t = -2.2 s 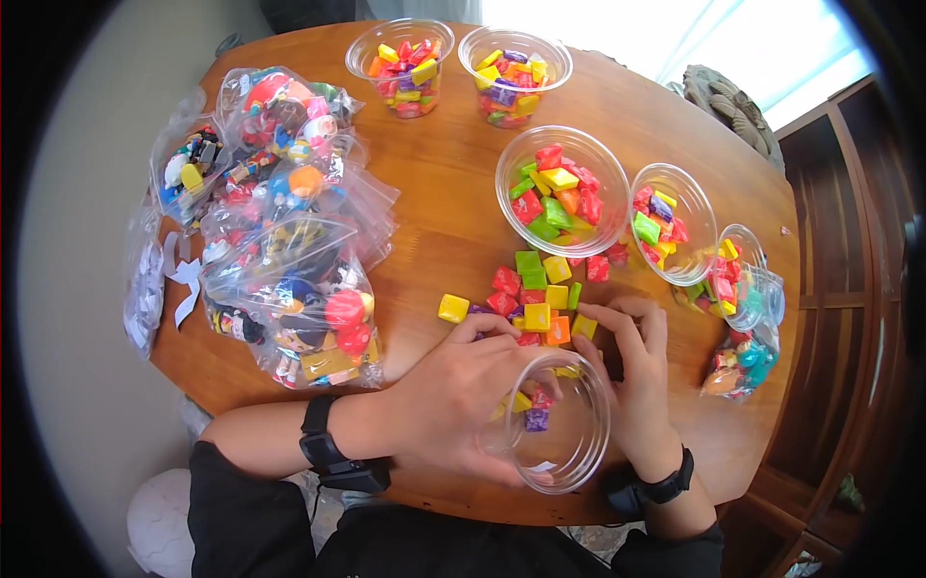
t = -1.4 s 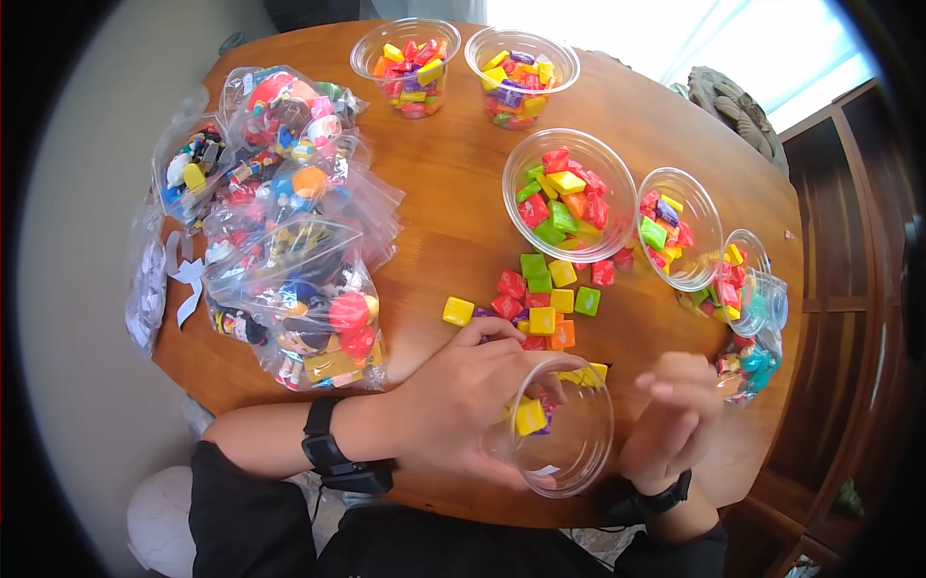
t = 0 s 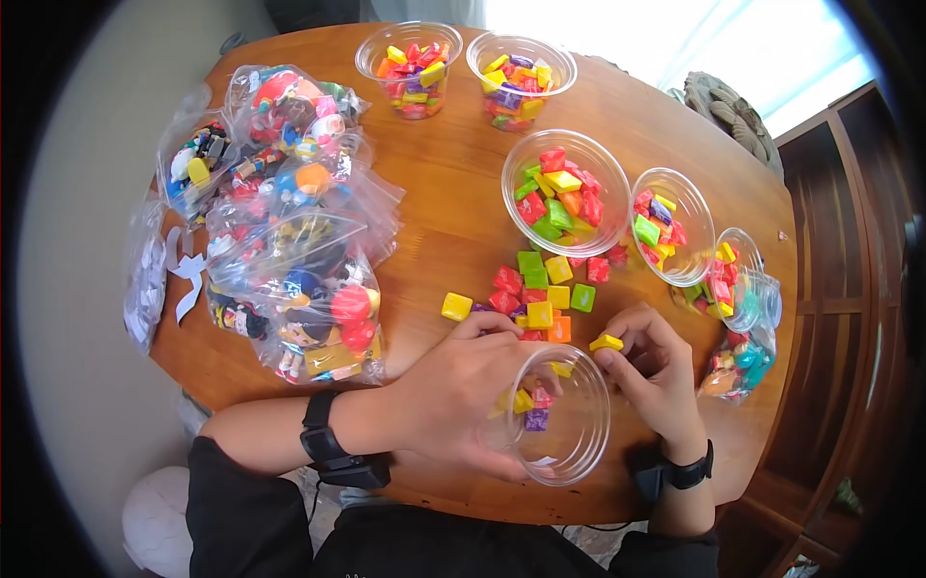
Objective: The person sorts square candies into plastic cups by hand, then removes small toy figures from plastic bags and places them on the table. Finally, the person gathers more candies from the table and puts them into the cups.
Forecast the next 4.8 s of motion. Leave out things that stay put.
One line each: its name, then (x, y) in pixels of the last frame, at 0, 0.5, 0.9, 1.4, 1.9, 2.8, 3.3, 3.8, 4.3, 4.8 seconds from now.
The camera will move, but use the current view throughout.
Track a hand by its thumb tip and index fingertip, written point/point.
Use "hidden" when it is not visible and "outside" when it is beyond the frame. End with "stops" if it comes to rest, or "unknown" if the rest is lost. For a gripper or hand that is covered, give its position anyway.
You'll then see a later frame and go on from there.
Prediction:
yellow square candy: (606, 342) (636, 386) (511, 425) stops
yellow square candy: (540, 315) (540, 315) (540, 315) (583, 325) (629, 335) hidden hidden hidden hidden hidden
green square candy: (582, 298) (582, 298) (582, 298) (582, 298) (582, 298) (589, 365) (601, 344) (575, 406) (525, 402) (525, 400)
orange square candy: (558, 329) (558, 329) (558, 329) (558, 329) (558, 329) (558, 329) (558, 329) (558, 329) (570, 343) (589, 347)
right hand: (595, 353)/(605, 337) (638, 381)/(645, 352) (598, 348)/(614, 291) (568, 380)/(571, 338) (624, 350)/(644, 335) (581, 377)/(582, 332) (595, 357)/(608, 330) (592, 421)/(589, 370) (573, 375)/(570, 323) (592, 361)/(599, 339)

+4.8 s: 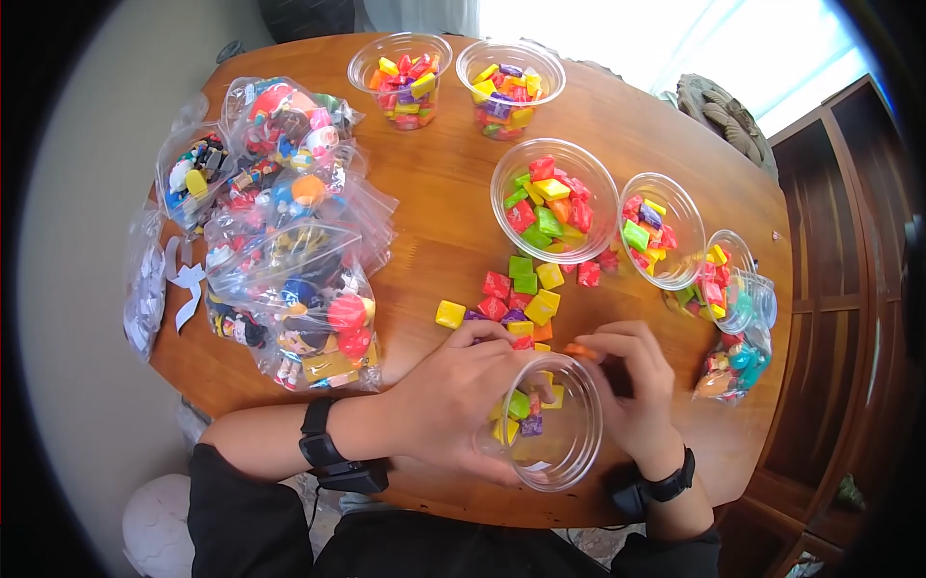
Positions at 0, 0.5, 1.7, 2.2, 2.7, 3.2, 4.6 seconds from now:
clear plastic cup: (540, 422) (541, 421) (541, 421) (541, 421) (541, 422) (541, 422) (582, 393)
green square candy: (518, 405) (526, 410) (528, 419) (526, 418) (525, 422) (527, 421) (581, 386)
orange square candy: (580, 351) (516, 429) (509, 431) (506, 431) (496, 433) (508, 435) (569, 399)
yellow square candy: hidden hidden hidden (594, 348) (526, 408) (527, 407) (562, 370)
left hand: (524, 478)/(566, 357) (533, 480)/(571, 358) (525, 475)/(568, 358) (528, 475)/(570, 360) (530, 477)/(571, 361) (526, 476)/(565, 363) (535, 435)/(561, 337)
right hand: (584, 365)/(591, 343) (610, 413)/(607, 388) (559, 394)/(547, 359) (580, 375)/(599, 338) (597, 375)/(599, 327) (557, 381)/(548, 328) (543, 443)/(584, 336)

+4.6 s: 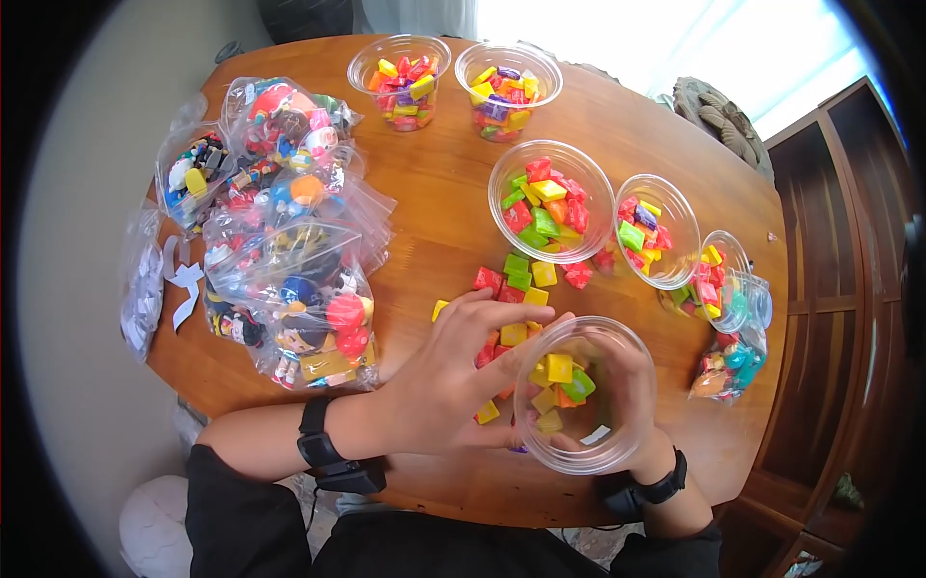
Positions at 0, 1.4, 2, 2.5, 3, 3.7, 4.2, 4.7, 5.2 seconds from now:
clear plastic cup: (579, 392) (518, 327) (526, 337) (528, 334) (523, 335) (534, 334) (541, 332) (542, 342) (531, 347)
green square candy: (577, 384) (517, 359) (522, 373) (527, 370) (526, 367) (524, 365) (533, 356) (532, 357) (519, 366)
yellow square candy: hidden hidden hidden hidden hidden (635, 338) (514, 331) (516, 335) hidden
left hand: (532, 434)/(557, 336) (521, 389)/(502, 282) (530, 403)/(517, 287) (529, 396)/(518, 290) (529, 391)/(515, 297) (533, 398)/(518, 290) (538, 404)/(533, 287) (533, 411)/(527, 302) (520, 416)/(523, 304)
right hand: (540, 442)/(580, 334) (541, 340)/(548, 276) (541, 370)/(537, 309) (547, 365)/(552, 322) (549, 363)/(567, 330) (627, 350)/(636, 335) (619, 370)/(627, 346) (526, 409)/(537, 370) (531, 396)/(548, 367)

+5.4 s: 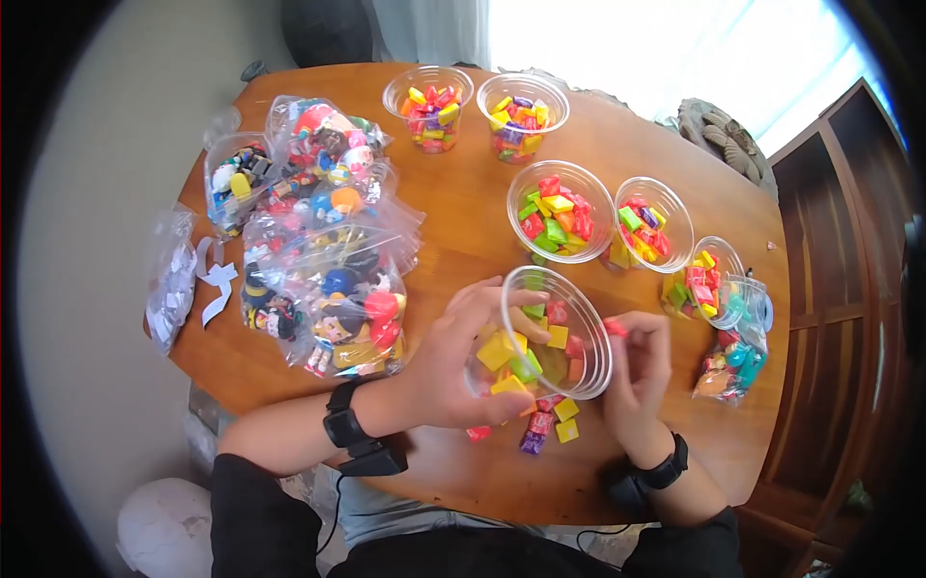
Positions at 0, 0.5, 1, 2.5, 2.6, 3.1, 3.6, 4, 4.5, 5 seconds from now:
clear plastic cup: (540, 340) (556, 359) (543, 322) (543, 317) (546, 324) (537, 306) (546, 324) (547, 334) (548, 331) (544, 320)
green square candy: (524, 366) (536, 383) (534, 352) (533, 348) (533, 354) (531, 356) (529, 358) (529, 360) (533, 356) hidden
yellow square candy: hidden hidden hidden hidden hidden hidden hidden (630, 309) (545, 327) (537, 315)
left hand: (530, 406)/(534, 301) (541, 417)/(562, 324) (543, 370)/(537, 277) (538, 367)/(536, 279) (540, 373)/(538, 284) (531, 352)/(524, 275) (540, 378)/(534, 286) (539, 391)/(539, 295) (539, 395)/(541, 298) (540, 383)/(528, 280)
right hand: (588, 348)/(600, 329) (618, 353)/(616, 336) (555, 368)/(568, 338) (561, 353)/(584, 334) (560, 352)/(584, 334) (565, 330)/(577, 308) (584, 330)/(590, 307) (622, 316)/(637, 297) (620, 341)/(633, 318) (550, 369)/(559, 335)

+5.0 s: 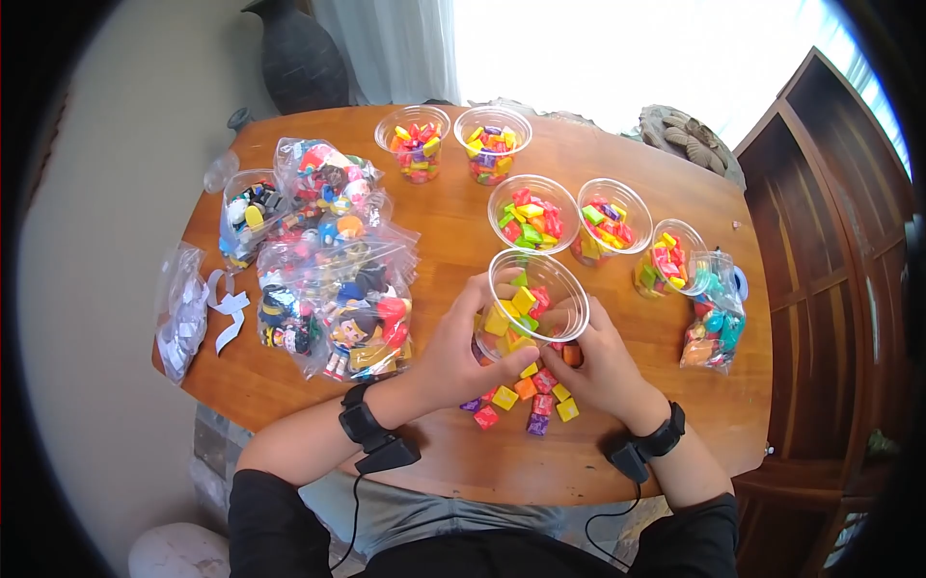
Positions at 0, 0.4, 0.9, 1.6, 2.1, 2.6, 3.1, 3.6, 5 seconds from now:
clear plastic cup: (530, 303) (532, 305) (538, 316) (527, 305) (526, 302) (552, 377) (545, 344) (527, 304) (530, 300)
left hand: (534, 357)/(512, 274) (534, 360)/(513, 275) (536, 368)/(522, 281) (531, 354)/(507, 275) (529, 350)/(505, 272) (538, 414)/(555, 336) (539, 400)/(539, 313) (518, 357)/(511, 272) (520, 343)/(508, 269)
right hand: (543, 352)/(546, 320) (564, 342)/(573, 321) (605, 318)/(620, 305) (550, 347)/(556, 313) (572, 327)/(591, 325) (667, 326)/(670, 330) (609, 324)/(607, 312) (533, 381)/(535, 323) (536, 379)/(543, 345)

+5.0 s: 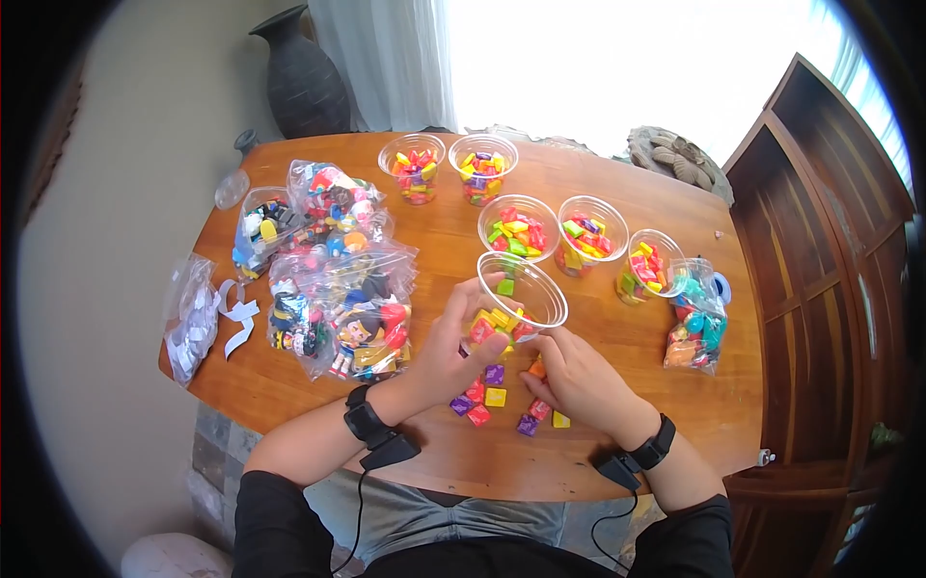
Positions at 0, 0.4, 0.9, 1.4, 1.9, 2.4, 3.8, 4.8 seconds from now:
clear plastic cup: (515, 302) (511, 297) (512, 298) (528, 326) (524, 323) (523, 312) (518, 298) (490, 337)
left hand: (506, 337)/(496, 277) (502, 331)/(492, 276) (504, 330)/(494, 274) (522, 370)/(513, 294) (523, 377)/(510, 287) (524, 362)/(499, 273) (520, 341)/(500, 279) (486, 385)/(480, 313)
right hand: (524, 378)/(530, 346) (531, 373)/(543, 354) (539, 360)/(548, 352) (585, 313)/(596, 297) (605, 323)/(606, 303) (536, 374)/(540, 339) (552, 347)/(555, 324) (538, 305)/(554, 311)

